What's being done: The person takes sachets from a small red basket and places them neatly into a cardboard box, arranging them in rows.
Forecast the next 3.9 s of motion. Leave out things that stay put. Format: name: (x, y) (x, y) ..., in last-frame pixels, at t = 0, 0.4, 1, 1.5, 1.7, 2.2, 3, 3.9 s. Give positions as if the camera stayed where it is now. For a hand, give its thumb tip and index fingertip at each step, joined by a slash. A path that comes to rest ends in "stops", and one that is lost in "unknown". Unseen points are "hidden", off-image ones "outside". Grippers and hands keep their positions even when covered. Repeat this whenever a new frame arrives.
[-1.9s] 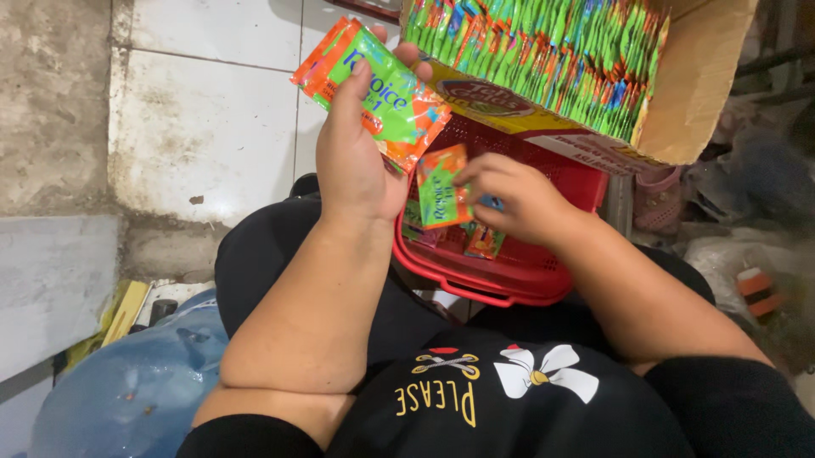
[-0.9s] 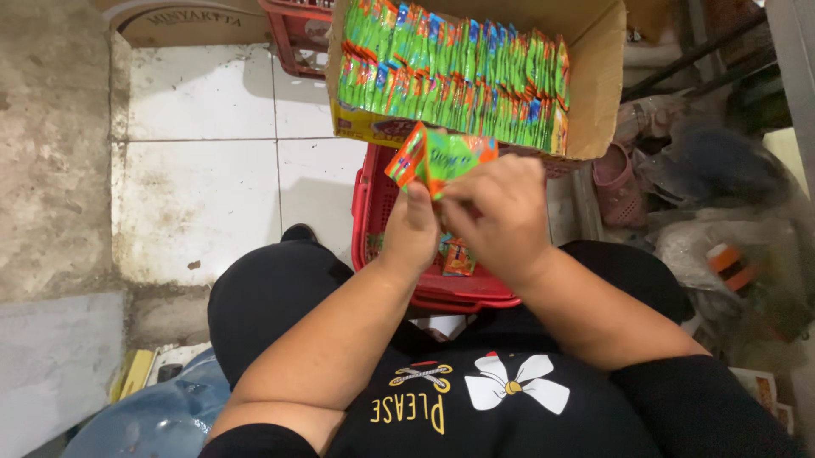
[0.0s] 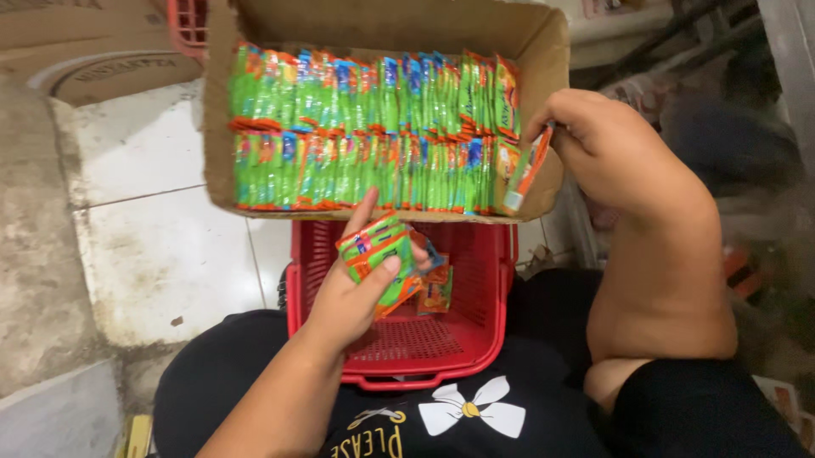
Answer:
green and orange sachet: (528, 168) (509, 186) (503, 187) (505, 176) stops
green and orange 3-in-1 sachet: (388, 274) (389, 264) (391, 264) (401, 285) (403, 269) (426, 216) (511, 91) (510, 95)
green and orange Rejoice sachet: hidden hidden hidden hidden hidden (384, 259) (386, 274) (385, 291)
green and pink Rejoice sachet: hidden hidden hidden hidden hidden (339, 235) (354, 247) (362, 254)
green and orange Rejoice shampoo sachet: (367, 237) (370, 235) (377, 236) (374, 229) (347, 240) (318, 229) (333, 234) (347, 245)
left hand: (396, 260)/(372, 194) (400, 259)/(381, 195) (403, 259)/(420, 249) (390, 265)/(416, 225) (390, 252)/(396, 221) (369, 248)/(363, 211) (372, 257)/(382, 217) (369, 263)/(397, 232)
right hand: (559, 131)/(534, 131) (523, 162)/(518, 140) (517, 195)/(511, 151) (496, 168)/(492, 129) (416, 267)/(421, 220) (434, 207)/(427, 199) (526, 113)/(507, 83) (519, 128)/(522, 102)

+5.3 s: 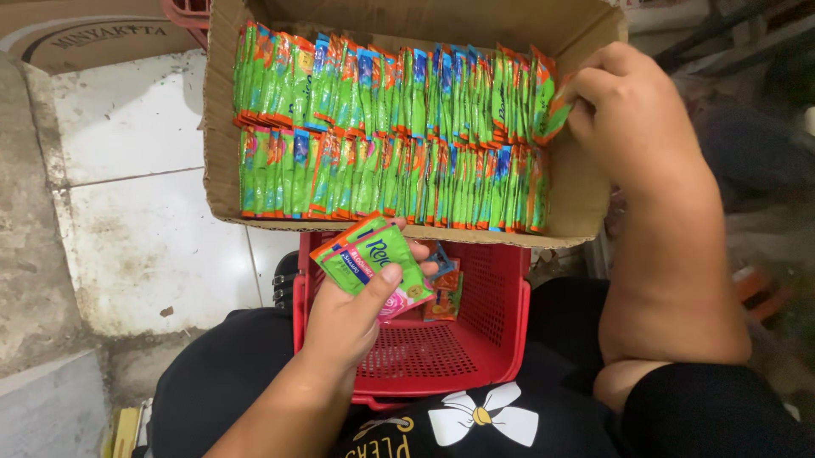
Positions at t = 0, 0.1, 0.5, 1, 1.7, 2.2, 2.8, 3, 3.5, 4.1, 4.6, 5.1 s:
green and orange Rejoice sachet: (556, 114) (550, 99) (545, 86) (536, 88) (531, 77) hidden hidden hidden hidden hidden hidden hidden
green and pink Rejoice sachet: (386, 272) (386, 272) (387, 276) (403, 287) (539, 125) (555, 99) stops
green and orange Rejoice shampoo sachet: (344, 249) (344, 247) (347, 248) (371, 254) (374, 267) (373, 266) (412, 296) (506, 257) (534, 193) (518, 191) (538, 186) (537, 181)
left hand: (391, 267)/(397, 226) (391, 267)/(397, 225) (389, 271)/(401, 229) (405, 281)/(425, 244) (401, 279)/(404, 243) (401, 279)/(403, 241) (400, 292)/(433, 264) (384, 314)/(422, 264) (355, 280)/(391, 235) (376, 274)/(402, 230) stops
right hand: (573, 104)/(572, 96) (568, 106)/(559, 84) (542, 128)/(553, 108) (529, 129)/(538, 92) (579, 148)/(573, 133) (571, 129)/(554, 97) (452, 314)/(435, 267) (542, 251)/(503, 228) (553, 198)/(531, 181) (516, 222)/(508, 184) (544, 189)/(547, 150) (518, 201)/(551, 150)

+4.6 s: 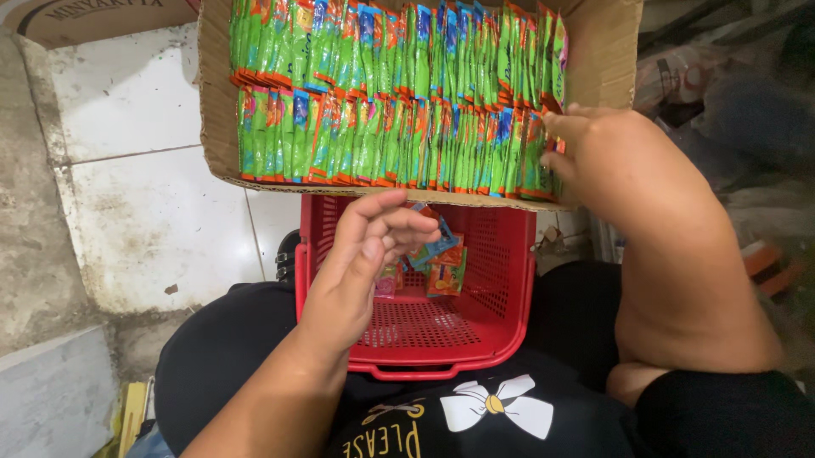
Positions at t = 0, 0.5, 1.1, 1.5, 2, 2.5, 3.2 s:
green and orange Rejoice shampoo sachet: (540, 155) (539, 152) (516, 158) (519, 155) (518, 148) stops
left hand: (372, 237)/(402, 196) (372, 237)/(401, 194) (371, 242)/(399, 199) (371, 233)/(397, 196) (312, 209)/(343, 183) (56, 253)/(94, 218) (42, 241)/(103, 211)
right hand: (546, 158)/(549, 119) (520, 171)/(553, 120) (492, 174)/(523, 128) (509, 168)/(515, 150) (529, 175)/(529, 141) (457, 269)/(464, 243) (419, 237)/(410, 232)

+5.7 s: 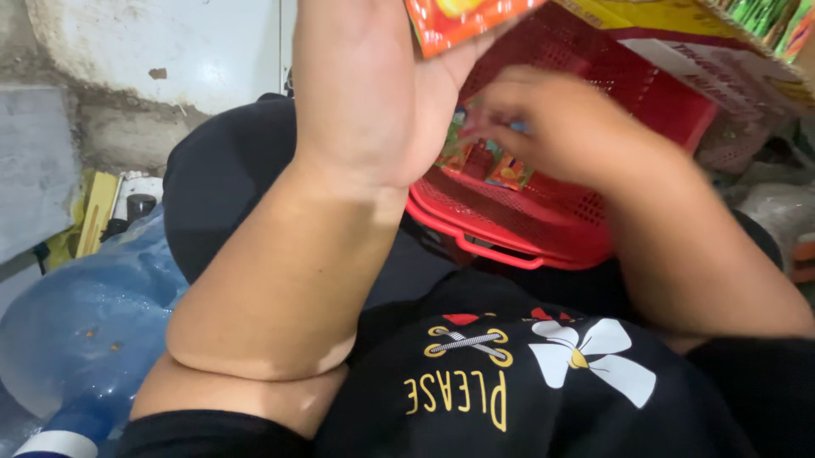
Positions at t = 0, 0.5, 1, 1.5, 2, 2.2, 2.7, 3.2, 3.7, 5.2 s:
green and orange Rich Smooth sachet: (469, 18) (611, 17) (655, 70) (660, 47) (718, 26) (723, 18) outside (800, 22) hidden hidden
green and pink rose sachet: (458, 137) (730, 76) (772, 54) (598, 126) (624, 110) (644, 96) outside (792, 41) outside outside
left hand: outside outside (564, 25)/(644, 48) (603, 110)/(622, 90) (625, 103)/(642, 59) (630, 100)/(638, 51) (654, 84)/(660, 64) (638, 53)/(658, 34) outside (624, 74)/outside
right hand: (490, 142)/(481, 129) (709, 132)/(767, 148) outside (636, 115)/(674, 76) (628, 127)/(637, 102) (647, 114)/(658, 92) outside (782, 62)/(787, 12) (706, 184)/(708, 161) outside

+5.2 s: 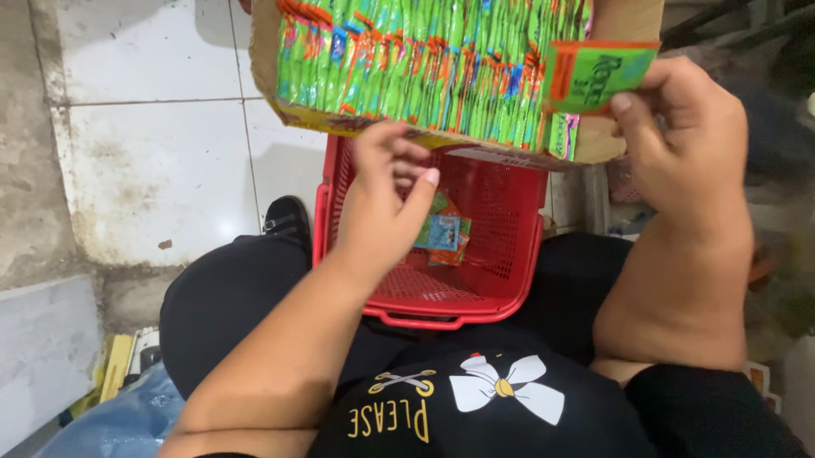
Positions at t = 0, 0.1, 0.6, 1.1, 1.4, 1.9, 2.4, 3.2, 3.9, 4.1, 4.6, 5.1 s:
cardboard box of sachets: (452, 53) (452, 53) (452, 51) (451, 75) (439, 73) (437, 83) (438, 84) (415, 108) (407, 103) (417, 104) (416, 108) (410, 97)
green and orange Rejoice 3-in-1 sachet: (599, 76) (618, 65) (601, 114) (426, 210) (483, 159) (503, 160) (494, 160) (457, 154) stops
green and blue Rejoice sachet: (436, 232) (436, 232) (436, 232) (436, 232) (436, 232) (436, 232) (436, 232) (436, 232) (436, 232) (436, 232) (415, 229) (411, 249)
left hand: (436, 175)/(403, 127) (427, 173)/(394, 144) (417, 158)/(375, 121) (408, 150)/(350, 118) (380, 149)/(385, 121) (389, 157)/(349, 109) (363, 142)/(336, 86) (300, 107)/(307, 67) (281, 98)/(286, 61) (292, 95)/(318, 76) (305, 105)/(310, 67) (302, 99)/(306, 60)
right hand: (625, 93)/(620, 87) (631, 81)/(633, 74) (623, 107)/(628, 107) (460, 214)/(467, 209) (527, 155)/(528, 146) (531, 143)/(521, 135) (523, 143)/(507, 132) (435, 275)/(432, 274) (470, 273)/(463, 270) (472, 269)/(462, 263) (437, 233)/(432, 217) (430, 239)/(422, 228)

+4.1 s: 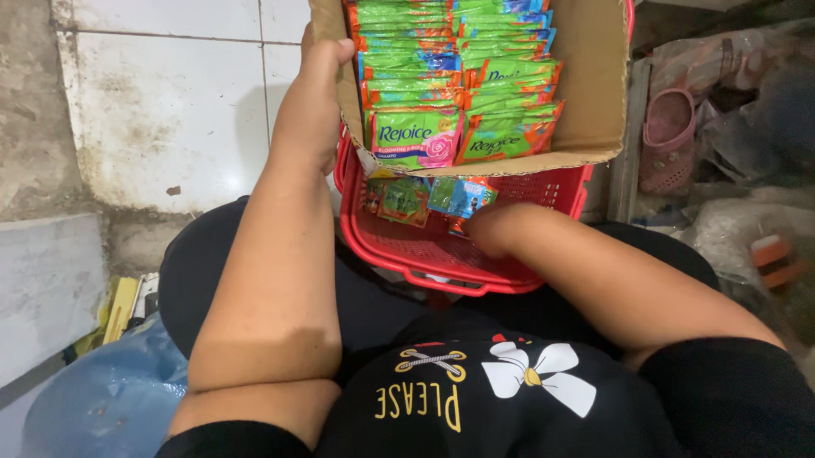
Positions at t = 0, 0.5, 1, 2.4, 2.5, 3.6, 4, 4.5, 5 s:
cardboard box of sachets: (474, 66) (480, 72) (475, 59) (466, 32) (467, 34) (477, 76) (482, 67) (468, 42) (464, 18)
green and blue Rejoice sachet: (460, 197) (438, 203) (440, 222) (515, 110) (513, 114) (510, 134) stops
green and orange Rich Smooth sachet: hidden hidden hidden hidden hidden (459, 192) (455, 184) (445, 214) (572, 85)
left hand: (339, 46)/(363, 29) (353, 58)/(356, 17) (350, 51)/(353, 9) (351, 68)/(370, 60) (351, 68)/(369, 61) (330, 51)/(364, 47) (338, 49)/(357, 23) (334, 44)/(357, 24) (344, 56)/(365, 42)
right hand: (492, 248)/(481, 241) (457, 209)/(452, 193) (455, 214)/(446, 202) (524, 121)/(532, 92) (525, 121)/(532, 93) (456, 236)/(454, 202) (444, 231)/(450, 210) (494, 218)/(479, 215) (608, 105)/outside

